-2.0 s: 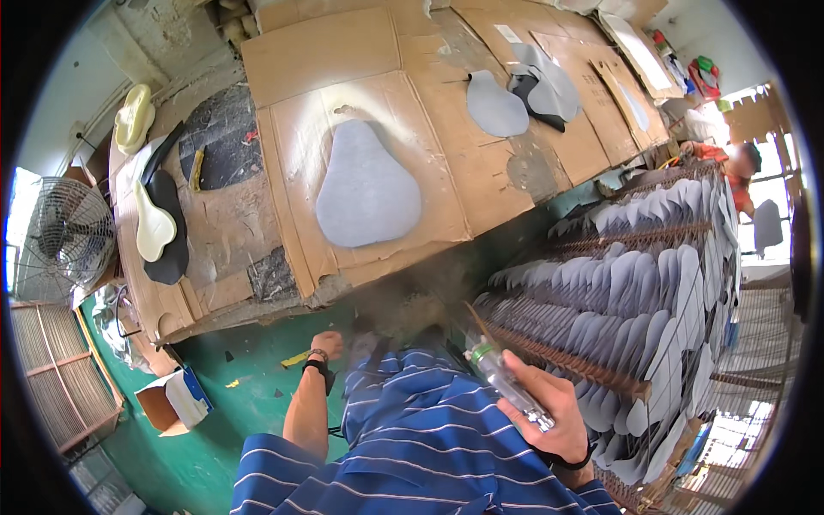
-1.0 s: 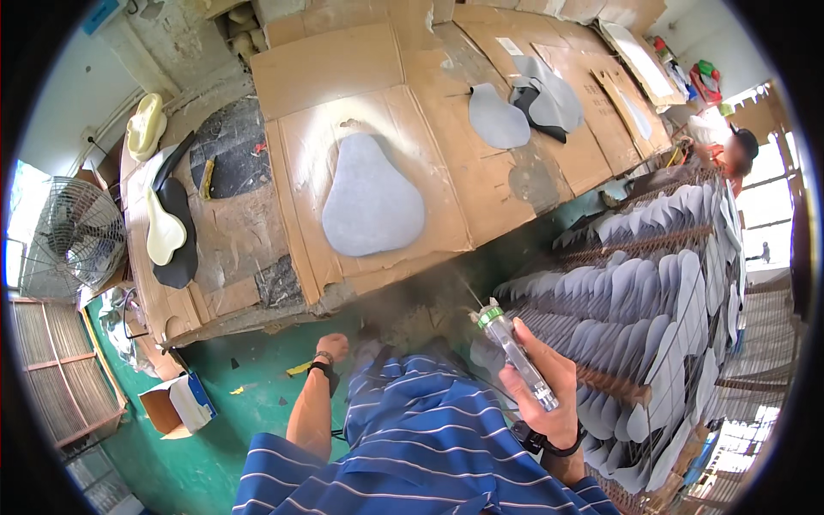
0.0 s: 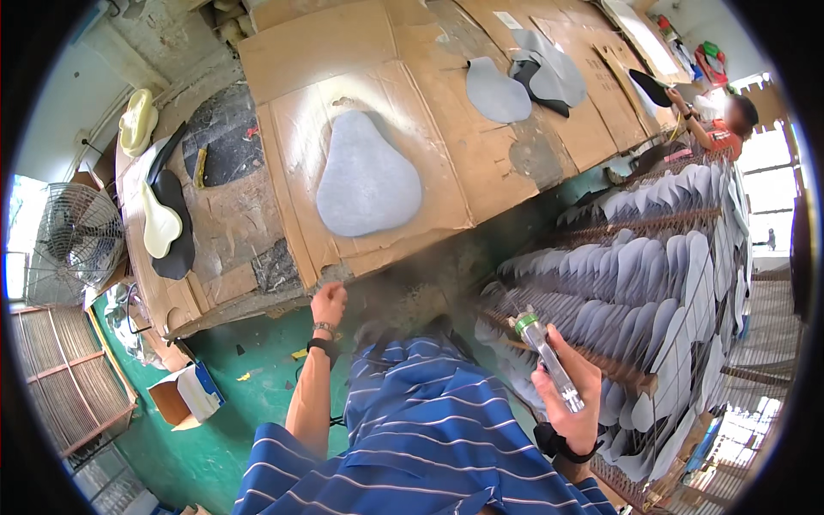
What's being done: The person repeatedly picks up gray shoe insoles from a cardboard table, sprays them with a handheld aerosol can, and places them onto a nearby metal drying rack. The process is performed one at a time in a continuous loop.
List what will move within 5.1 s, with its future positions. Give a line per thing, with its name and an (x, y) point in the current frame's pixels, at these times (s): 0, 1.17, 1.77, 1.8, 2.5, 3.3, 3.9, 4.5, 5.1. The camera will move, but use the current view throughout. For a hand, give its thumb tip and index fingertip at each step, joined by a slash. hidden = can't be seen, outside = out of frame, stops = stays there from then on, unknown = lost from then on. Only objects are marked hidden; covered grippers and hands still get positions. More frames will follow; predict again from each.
metal spray gun with green ring: (547, 360) (542, 395) (532, 410) (531, 413) (553, 419) (521, 381) (503, 365) (519, 386) (553, 386)
gray pear-shaped fabric piece: (367, 180) (478, 92) (745, 393) (737, 398) (675, 383) stops
left hand: (340, 290)/(341, 286) (402, 47)/(406, 39) (785, 276)/(785, 282) (779, 290)/(779, 293) (521, 257)/(516, 244) (331, 329)/(333, 327) (338, 325)/(341, 323) (342, 323)/(343, 321) (345, 322)/(347, 319)
right hand: (534, 379)/(550, 331) (524, 410)/(555, 375) (516, 432)/(550, 394) (516, 433)/(551, 396) (533, 434)/(560, 397) (509, 396)/(528, 348) (491, 380)/(506, 331) (511, 399)/(523, 354) (537, 400)/(555, 357)

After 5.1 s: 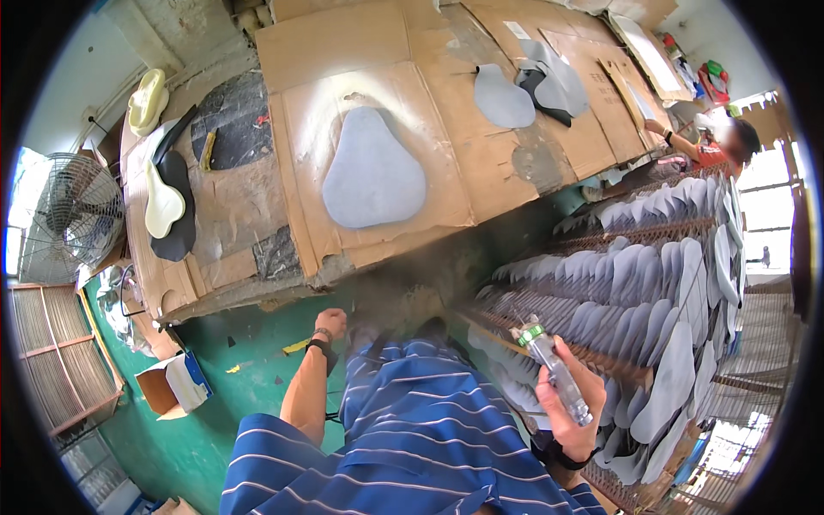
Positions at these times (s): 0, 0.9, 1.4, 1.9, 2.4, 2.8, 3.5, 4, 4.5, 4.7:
metal spray gun with green ring: (555, 373) (546, 386) (521, 393) (521, 398) (526, 407) (550, 417) (541, 404) (522, 380) (536, 382) (508, 377)
gray pear-shaped fabric piece: (372, 175) (382, 172) (476, 64) (758, 256) (699, 304) (699, 304) (699, 304) hidden hidden hidden
left hand: (342, 316)/(344, 313) (344, 205)/(336, 192) (438, 31)/(443, 26) (770, 168)/(773, 175) (690, 201)/(677, 193) (633, 217)/(629, 215) (342, 321)/(343, 326) (342, 320)/(345, 322) (344, 313)/(347, 312) (344, 314)/(348, 313)
right hand: (539, 388)/(557, 345) (531, 400)/(552, 362) (509, 411)/(541, 372) (504, 416)/(540, 381) (517, 414)/(541, 392) (535, 427)/(569, 399) (528, 419)/(548, 376) (517, 393)/(527, 345) (525, 399)/(538, 353) (504, 395)/(509, 344)

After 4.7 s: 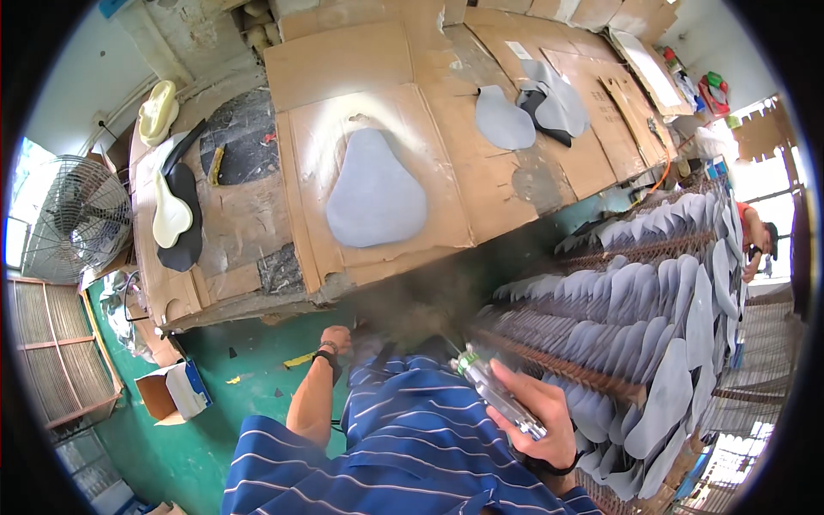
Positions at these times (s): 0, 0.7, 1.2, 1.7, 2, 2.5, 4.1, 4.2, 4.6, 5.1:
metal spray gun with green ring: (498, 393) (526, 358) (521, 365) (514, 376) (520, 382) (508, 359) (511, 405) (514, 408) (506, 420) (515, 430)
gray pear-shaped fabric piece: (375, 194) (375, 194) (375, 194) (375, 194) (375, 194) (376, 193) (374, 184) (394, 171) (620, 69) hidden
left hand: (345, 330)/(349, 329) (342, 330)/(347, 332) (346, 326)/(349, 326) (347, 311)/(349, 313) (349, 252)/(342, 248) (355, 231)/(348, 216) (352, 212)/(343, 210) (361, 177)/(361, 174) outside unknown
right hand: (495, 410)/(499, 361) (518, 372)/(529, 327) (511, 391)/(520, 342) (508, 397)/(515, 353) (516, 392)/(531, 349) (508, 383)/(512, 359) (485, 417)/(514, 376) (496, 421)/(530, 385) (494, 433)/(525, 401) (496, 440)/(535, 418)

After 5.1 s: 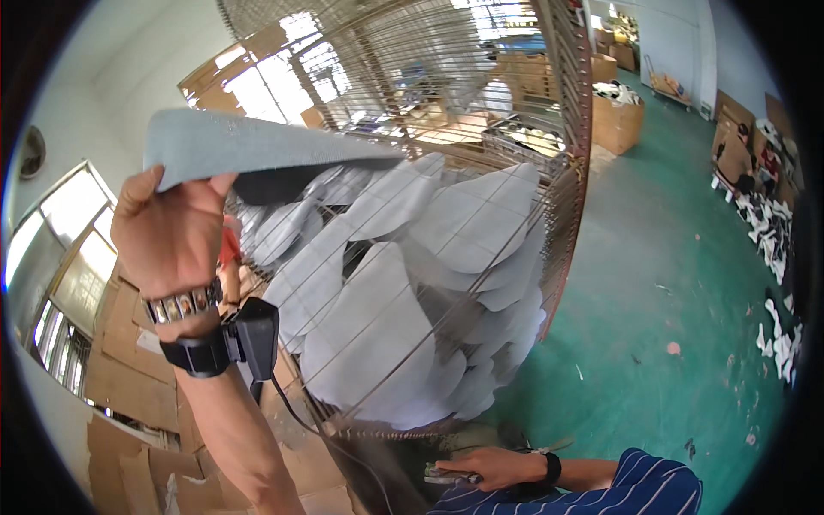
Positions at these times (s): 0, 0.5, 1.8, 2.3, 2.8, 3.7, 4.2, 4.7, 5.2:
metal spray gun with green ring: (451, 475) (464, 464) outside outside outside outside outside outside outside
gray pear-shaped fabric piece: (264, 152) (485, 215) stops
left hand: (145, 176)/(170, 125) (396, 233)/(362, 219) outside outside outside outside outside outside outside
right hand: (467, 485)/(433, 463) (482, 470)/(447, 449) outside outside outside outside outside outside outside

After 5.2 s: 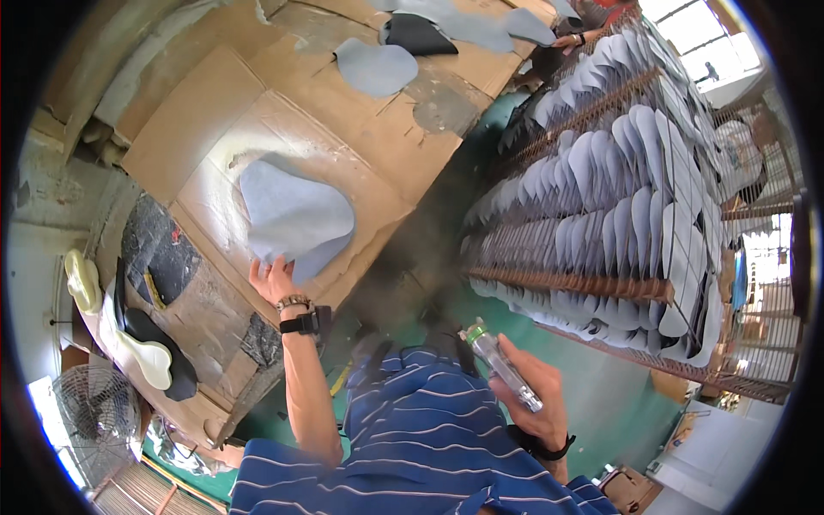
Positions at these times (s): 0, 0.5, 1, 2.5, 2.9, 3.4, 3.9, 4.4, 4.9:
metal spray gun with green ring: (502, 368) (510, 359) (530, 346) (504, 340) (492, 366) (514, 361) (518, 358) (483, 371) (502, 343)
gray pear-shaped fabric piece: (294, 216) (291, 62) (733, 123) (726, 252) stops
left hand: (272, 257)/(262, 253) (213, 103)/(217, 78) unknown
right hand: (493, 385)/(502, 338) (512, 379)/(519, 328) (525, 368)/(541, 328) (509, 358)/(508, 309) (499, 387)/(481, 343) (509, 376)/(503, 333) (514, 371)/(509, 329) (487, 385)/(467, 348) (500, 354)/(487, 313)

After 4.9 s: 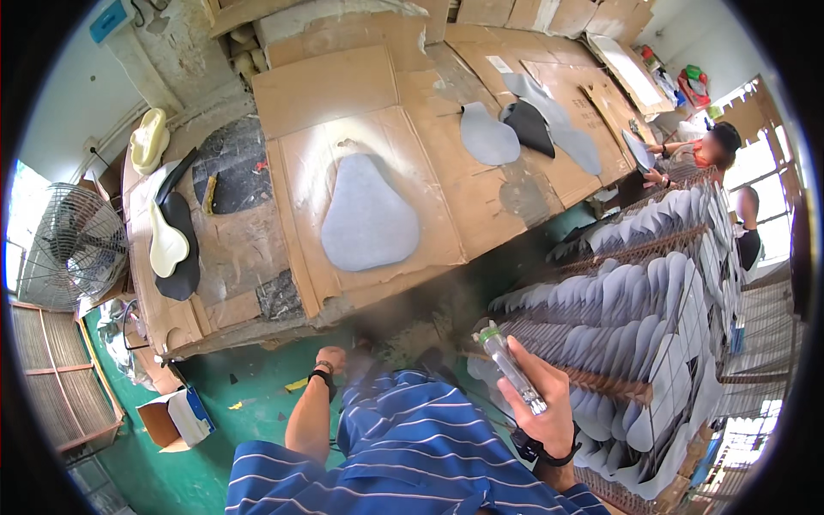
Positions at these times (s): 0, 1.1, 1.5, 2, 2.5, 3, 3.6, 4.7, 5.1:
metal spray gun with green ring: (511, 368) (526, 390) (502, 398) (502, 393) (504, 398) (503, 407) (508, 405) (508, 377) (485, 360)
gray pear-shaped fabric piece: (368, 219) (368, 219) (368, 219) (367, 220) (371, 196) (659, 171) (664, 392) stops
left hand: (342, 352)/(344, 351) (349, 349)/(351, 348) (354, 337)/(355, 336) (336, 260)/(330, 252) (352, 189)/(348, 184) (630, 80)/(640, 87) (677, 342)/(692, 318) (340, 360)/(337, 362) (332, 341)/(335, 345)
right hand: (503, 381)/(513, 335) (519, 407)/(527, 364) (500, 408)/(507, 365) (487, 411)/(505, 362) (491, 412)/(514, 369) (492, 427)/(523, 386) (497, 424)/(529, 386) (502, 396)/(510, 347) (484, 380)/(482, 328)

